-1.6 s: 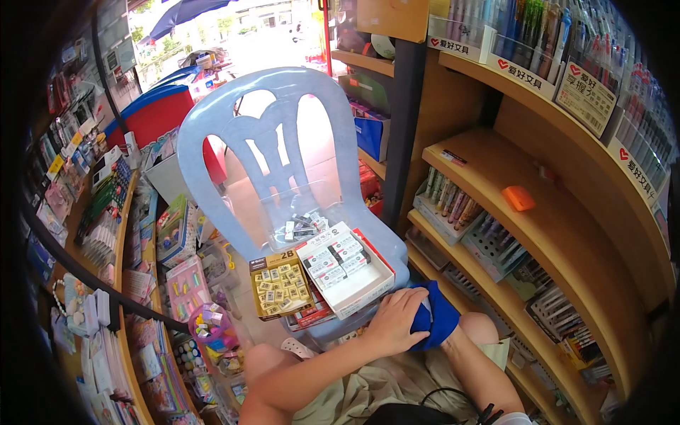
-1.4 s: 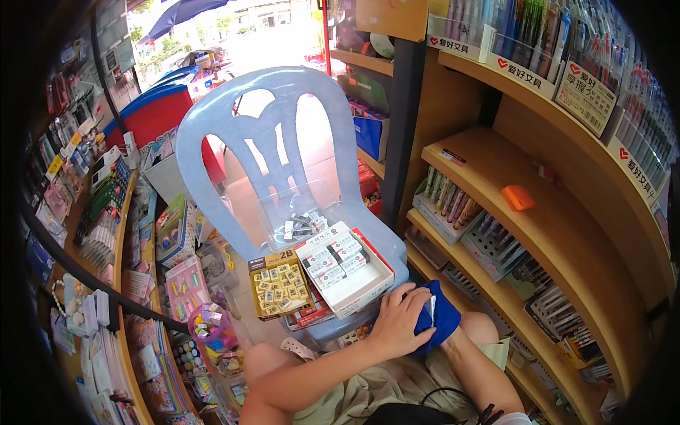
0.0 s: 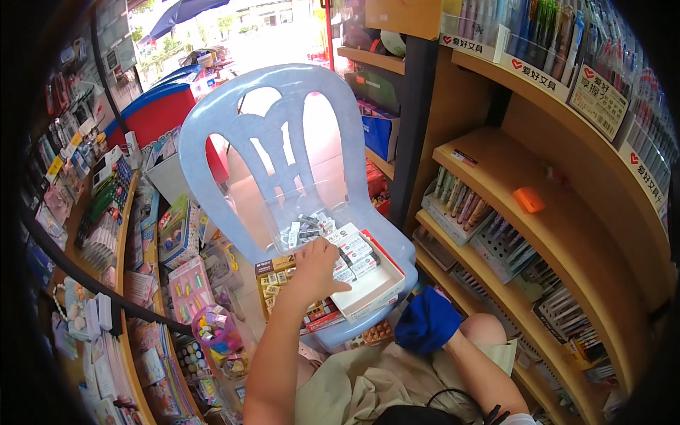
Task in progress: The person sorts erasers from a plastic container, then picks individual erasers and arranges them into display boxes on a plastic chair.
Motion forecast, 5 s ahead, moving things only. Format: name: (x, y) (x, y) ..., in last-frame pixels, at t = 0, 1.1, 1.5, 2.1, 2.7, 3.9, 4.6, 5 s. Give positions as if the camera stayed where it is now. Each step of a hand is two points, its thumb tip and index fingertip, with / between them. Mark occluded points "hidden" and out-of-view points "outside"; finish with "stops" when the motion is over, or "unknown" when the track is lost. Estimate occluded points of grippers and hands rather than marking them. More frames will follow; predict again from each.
blue cloth: (427, 321) (428, 321) (426, 319) (451, 319) (450, 315) (447, 322) (434, 319) (428, 320)
white eraser in a printed sleeve: hidden hidden (380, 280) (439, 307) hidden (438, 310) hidden hidden
left hand: (345, 286)/(334, 256) (339, 285)/(332, 269) (374, 297)/(369, 281) (435, 339)/(435, 313) (436, 326)/(432, 295) (440, 319)/(434, 300) (322, 231)/(307, 217) (333, 279)/(324, 263)
right hand: (406, 323)/(414, 310) (413, 304)/(416, 320) (406, 335)/(398, 312) (441, 292)/(439, 298) (418, 320)/(415, 301) (426, 312)/(420, 299) (414, 331)/(411, 320) (410, 330)/(405, 321)

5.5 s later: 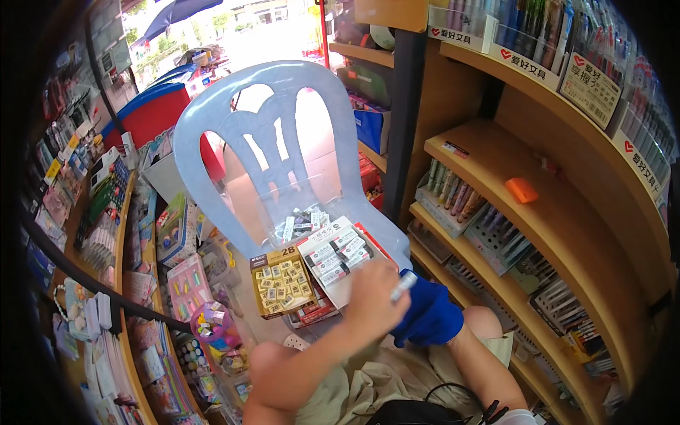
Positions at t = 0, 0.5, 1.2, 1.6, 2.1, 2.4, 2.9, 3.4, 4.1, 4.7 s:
blue cloth: (429, 312) (442, 308) (443, 307) (442, 309) (435, 307) (444, 313) (445, 306) (430, 311) (439, 315) (443, 312)
white eraser in a printed sleeve: (403, 286) (429, 305) (421, 307) (424, 305) (427, 302) (429, 300) (432, 302) hidden hidden hidden
left hand: (404, 293)/(397, 284) (431, 327)/(422, 305) (425, 313)/(419, 290) (429, 321)/(429, 291) (422, 315)/(421, 280) (433, 317)/(431, 282) (424, 309)/(432, 285) (336, 246)/(329, 225) (417, 309)/(412, 292) (431, 325)/(431, 294)
right hand: (408, 331)/(396, 293) (424, 290)/(416, 291) (412, 306)/(407, 297) (429, 285)/(418, 282) (408, 315)/(406, 294) (419, 329)/(415, 291) (420, 312)/(428, 295) (413, 322)/(413, 306) (409, 331)/(404, 296) (429, 288)/(424, 285)

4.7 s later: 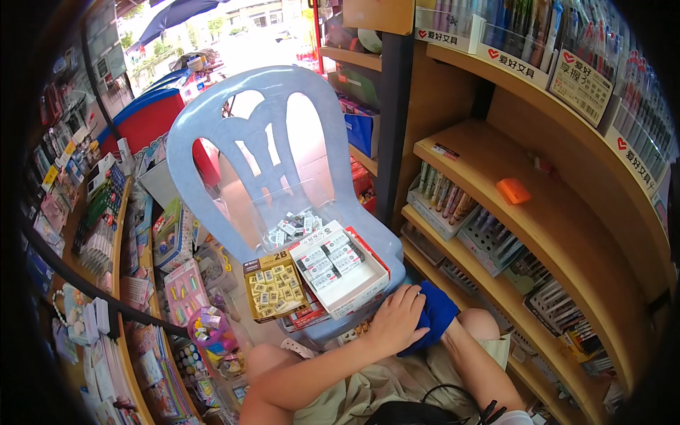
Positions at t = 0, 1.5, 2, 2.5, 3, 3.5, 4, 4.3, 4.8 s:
blue cloth: (436, 314) (432, 317) (420, 314) (412, 315) (429, 311) (437, 312) (433, 313) stops
white eraser in a printed sleeve: hidden hidden hidden hidden (408, 290) (411, 303) (413, 314) (413, 311) (407, 300)
left hand: (423, 327)/(423, 297) (421, 306)/(418, 293) (305, 219)/(296, 213) (343, 272)/(336, 261) (404, 304)/(398, 291) (422, 323)/(420, 289) (415, 321)/(413, 288) (414, 320)/(414, 284) (411, 313)/(405, 279)
right hand: (421, 291)/(417, 288) (416, 297)/(404, 296) (417, 289)/(403, 299) (393, 305)/(388, 309) (396, 316)/(393, 285) (416, 291)/(414, 291) (408, 297)/(404, 289) (409, 304)/(402, 290) (403, 325)/(396, 300)

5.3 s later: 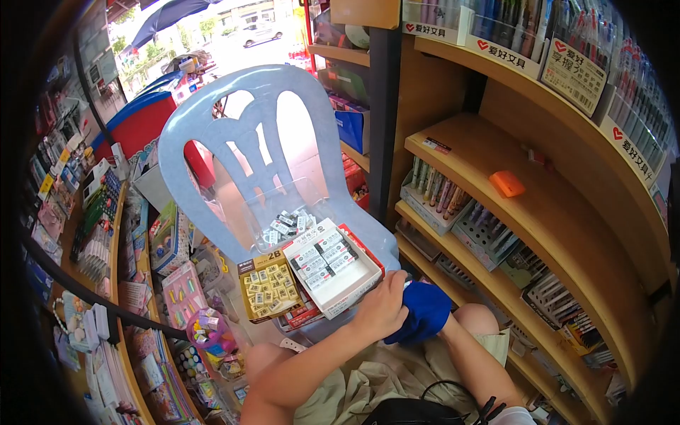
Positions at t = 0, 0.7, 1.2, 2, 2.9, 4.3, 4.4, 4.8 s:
blue cloth: (425, 311) (414, 308) (408, 308) (416, 305) (433, 306) (424, 306) (424, 306) (415, 306)
white eraser in a printed sleeve: (406, 286) (310, 215) (294, 212) stops
white eraser in a printed sleeve: (341, 261) (341, 261) (355, 264) (380, 268) (417, 293) (376, 253) (323, 217) hidden
left hand: (406, 305)/(404, 274) (307, 223)/(302, 208) (342, 274)/(333, 254) (375, 275)/(369, 269) (414, 321)/(412, 287) (379, 267)/(366, 233) (330, 234)/(307, 203) (328, 281)/(318, 261)
right hand: (402, 325)/(399, 302) (397, 304)/(392, 302) (387, 308)/(388, 307) (393, 312)/(386, 285) (412, 285)/(404, 285) (406, 301)/(412, 295) (407, 295)/(410, 296) (398, 298)/(397, 299)

